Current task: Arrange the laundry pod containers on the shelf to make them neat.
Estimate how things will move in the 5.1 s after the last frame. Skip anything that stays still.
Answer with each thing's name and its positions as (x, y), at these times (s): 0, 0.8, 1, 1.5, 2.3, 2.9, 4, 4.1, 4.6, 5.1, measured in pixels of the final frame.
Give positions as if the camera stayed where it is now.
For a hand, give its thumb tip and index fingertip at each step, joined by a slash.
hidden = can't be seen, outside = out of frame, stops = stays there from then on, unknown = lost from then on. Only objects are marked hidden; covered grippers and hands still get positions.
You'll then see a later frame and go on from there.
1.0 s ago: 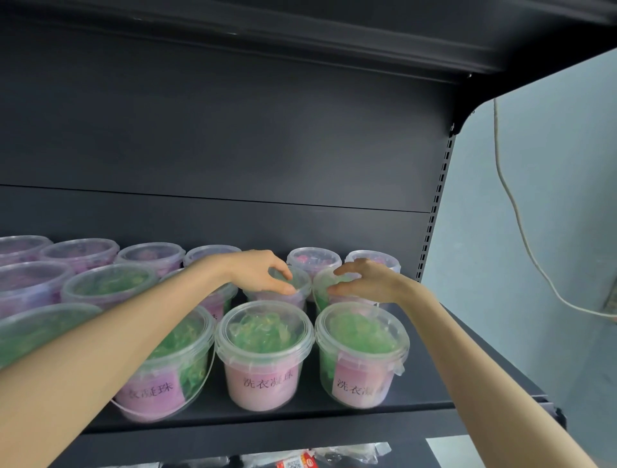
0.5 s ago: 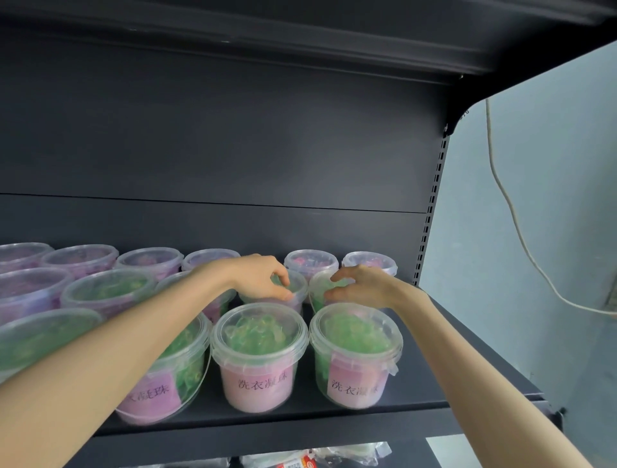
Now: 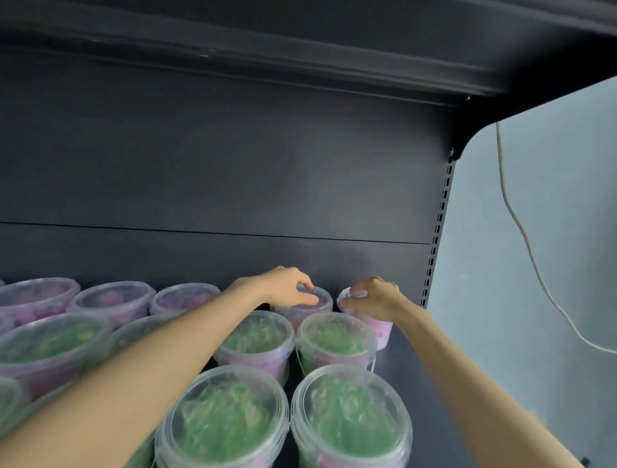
clear tub of purple laundry pods: (366, 317) (317, 303) (314, 302) (313, 302) (315, 303) (323, 302) stops
clear tub of purple laundry pods: (303, 305) (267, 303) (261, 303) (259, 303) (262, 303) (257, 299) stops
green pod tub with pink label: (224, 425) (224, 425) (224, 425) (224, 425) (224, 425) (224, 425) (224, 425) (224, 425) (243, 424) (246, 412)
left hand: (318, 299)/(312, 290) (279, 305)/(274, 295) (269, 306)/(272, 296) (273, 304)/(274, 296) (279, 300)/(278, 294) (271, 352)/(269, 334) (280, 422)/(271, 389) (281, 464)/(269, 404) outside/(185, 452) outside
right hand: (343, 300)/(356, 310) (307, 306)/(306, 303) (307, 309)/(303, 305) (300, 303)/(298, 299) (306, 304)/(299, 296) (306, 345)/(312, 338) (310, 418)/(313, 378) outside/(320, 398) outside/(426, 406) outside/(397, 428)

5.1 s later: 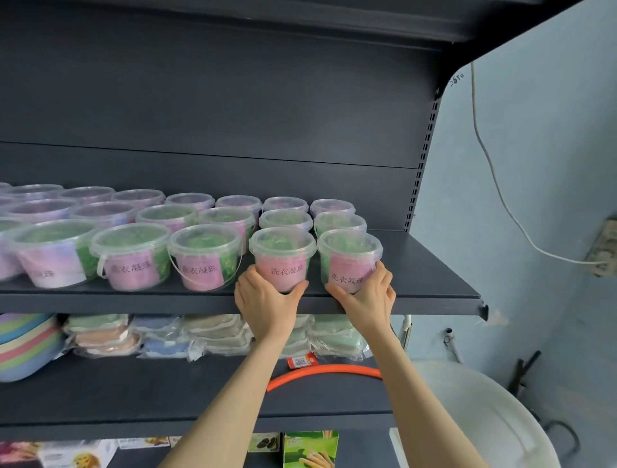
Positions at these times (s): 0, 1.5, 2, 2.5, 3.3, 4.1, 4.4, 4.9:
left hand: (306, 283)/(258, 269) (196, 259)/(202, 240) (201, 263)/(204, 246) (199, 261)/(203, 244) (237, 218)/(234, 224) (160, 225)/(166, 217) (126, 265)/(134, 239) (121, 257)/(132, 232)
right hand: (327, 284)/(370, 259) (273, 264)/(274, 240) (270, 262)/(271, 240) (274, 262)/(273, 240) (267, 219)/(272, 217) (202, 221)/(214, 216) (183, 262)/(189, 236) (195, 263)/(194, 240)

